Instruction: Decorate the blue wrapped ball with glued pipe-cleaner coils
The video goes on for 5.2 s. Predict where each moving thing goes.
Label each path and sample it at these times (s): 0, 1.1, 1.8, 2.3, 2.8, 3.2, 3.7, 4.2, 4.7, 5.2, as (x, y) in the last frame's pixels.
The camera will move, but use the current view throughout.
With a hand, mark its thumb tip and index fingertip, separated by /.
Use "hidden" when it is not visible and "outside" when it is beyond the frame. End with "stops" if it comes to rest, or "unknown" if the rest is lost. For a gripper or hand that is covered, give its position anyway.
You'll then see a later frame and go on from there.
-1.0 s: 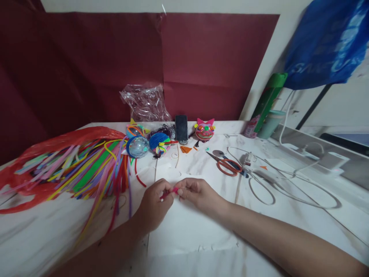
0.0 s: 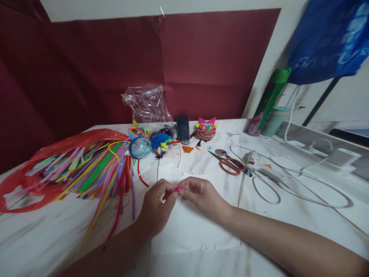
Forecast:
pink pipe-cleaner coil: (176, 189) (177, 190) (182, 185) (184, 180) (183, 183) (183, 182) (184, 180) (182, 182) (184, 181) (183, 184)
left hand: (174, 193)/(175, 200) (175, 192)/(175, 199) (172, 189)/(173, 196) (168, 181)/(168, 186) (172, 189)/(173, 197) (174, 193)/(171, 197) (176, 193)/(174, 190) (175, 192)/(174, 191) (170, 187)/(171, 193) (172, 188)/(165, 177)
right hand: (179, 190)/(181, 195) (178, 191)/(182, 198) (182, 185)/(187, 191) (182, 179)/(189, 186) (182, 181)/(188, 188) (182, 181)/(188, 188) (184, 177)/(188, 186) (182, 181)/(188, 188) (184, 180)/(188, 188) (183, 184)/(186, 192)

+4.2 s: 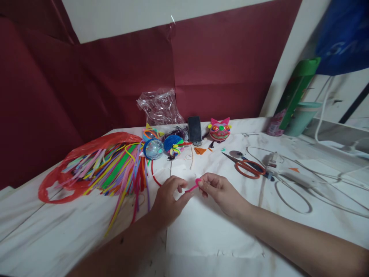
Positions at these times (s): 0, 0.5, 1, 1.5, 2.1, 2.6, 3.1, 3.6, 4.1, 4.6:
pink pipe-cleaner coil: (196, 183) (197, 182) (197, 185) (192, 190) (194, 197) (193, 192) (195, 198) (190, 187) (194, 189) (192, 195)
left hand: (189, 192)/(188, 192) (184, 187)/(185, 193) (186, 189)/(179, 178) (193, 194)/(194, 197) (190, 198)/(191, 204) (190, 194)/(190, 200) (192, 199)/(193, 205) (187, 188)/(187, 195) (188, 190)/(189, 196) (188, 196)/(189, 201)
right hand: (196, 182)/(202, 189) (197, 180)/(202, 190) (197, 185)/(200, 193) (196, 189)/(197, 196) (203, 198)/(199, 205) (194, 192)/(198, 198) (202, 199)/(201, 205) (192, 192)/(193, 193) (196, 189)/(200, 196) (197, 197)/(197, 202)

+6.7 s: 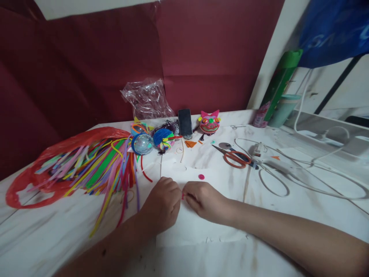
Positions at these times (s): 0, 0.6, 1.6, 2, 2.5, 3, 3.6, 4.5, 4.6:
pink pipe-cleaner coil: (183, 196) (180, 183) (178, 182) (181, 181) (177, 181) (178, 183) (180, 180) (182, 187) (182, 186)
left hand: (179, 194)/(179, 205) (180, 185)/(180, 188) (178, 183)/(176, 188) (179, 183)/(179, 182) (179, 185)/(177, 184) (181, 184)/(179, 189) (181, 183)/(181, 185) (180, 186)/(180, 192) (180, 186)/(180, 191)
right hand: (190, 196)/(186, 202) (181, 185)/(184, 190) (182, 192)/(181, 186) (181, 180)/(185, 185) (186, 173)/(187, 175) (184, 182)/(183, 180) (184, 183)/(185, 182) (186, 190)/(187, 193) (186, 190)/(187, 193)

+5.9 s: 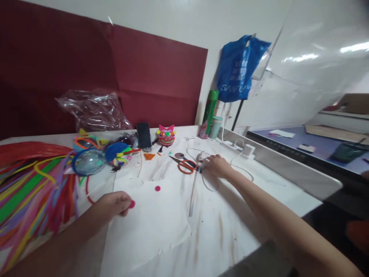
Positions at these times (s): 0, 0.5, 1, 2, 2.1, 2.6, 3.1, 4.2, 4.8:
pink pipe-cleaner coil: hidden (139, 210) (141, 206) (143, 209) (143, 209) (143, 209) (143, 209) (139, 201) (139, 199)
white hot glue gun: (205, 159) (203, 152) (164, 194) (163, 198) (162, 198) (164, 198) (163, 198) (180, 172) (179, 173)
right hand: (208, 168)/(207, 164) (202, 161)/(201, 160) (168, 200)/(169, 210) (167, 206)/(165, 211) (166, 205)/(165, 210) (166, 206)/(169, 213) (165, 205)/(168, 214) (179, 178)/(177, 185) (178, 179)/(180, 189)

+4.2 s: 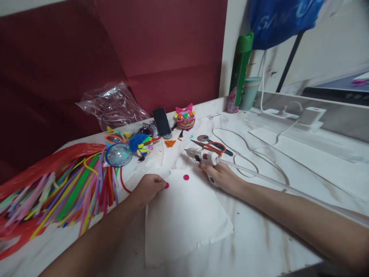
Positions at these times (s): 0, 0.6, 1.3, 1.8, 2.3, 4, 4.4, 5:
white hot glue gun: (204, 158) (202, 159) (206, 156) (209, 148) (229, 142) (219, 145) stops
left hand: (166, 184)/(165, 187) (165, 184)/(168, 186) (154, 185)/(160, 180) (164, 189)/(167, 178) (147, 175)/(148, 167) unknown
right hand: (203, 165)/(202, 172) (201, 167)/(206, 177) (205, 163)/(205, 172) (208, 155)/(206, 159) (238, 147)/(236, 143) (215, 147)/(213, 147) (215, 160)/(212, 161) (181, 157)/(177, 155)

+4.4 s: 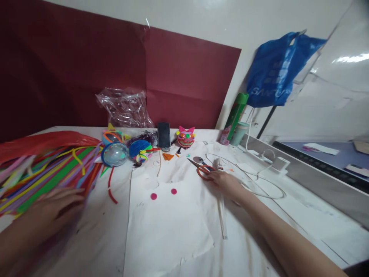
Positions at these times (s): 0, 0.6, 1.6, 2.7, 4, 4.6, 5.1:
clear ball with blue trim: (115, 155) (115, 155) (115, 155) (108, 158) (106, 156) (103, 155) (99, 155)
short red pipe cleaner: (109, 188) (109, 188) (109, 188) (109, 188) (95, 190) (89, 184) (99, 191)
left hand: (85, 206)/(87, 203) (102, 199)/(113, 200) (101, 199)/(105, 201) (91, 204)/(108, 196) (78, 181)/(86, 180) (81, 179)/(90, 178) (82, 179)/(92, 175)
right hand: (211, 181)/(208, 181) (183, 171)/(179, 169) unknown

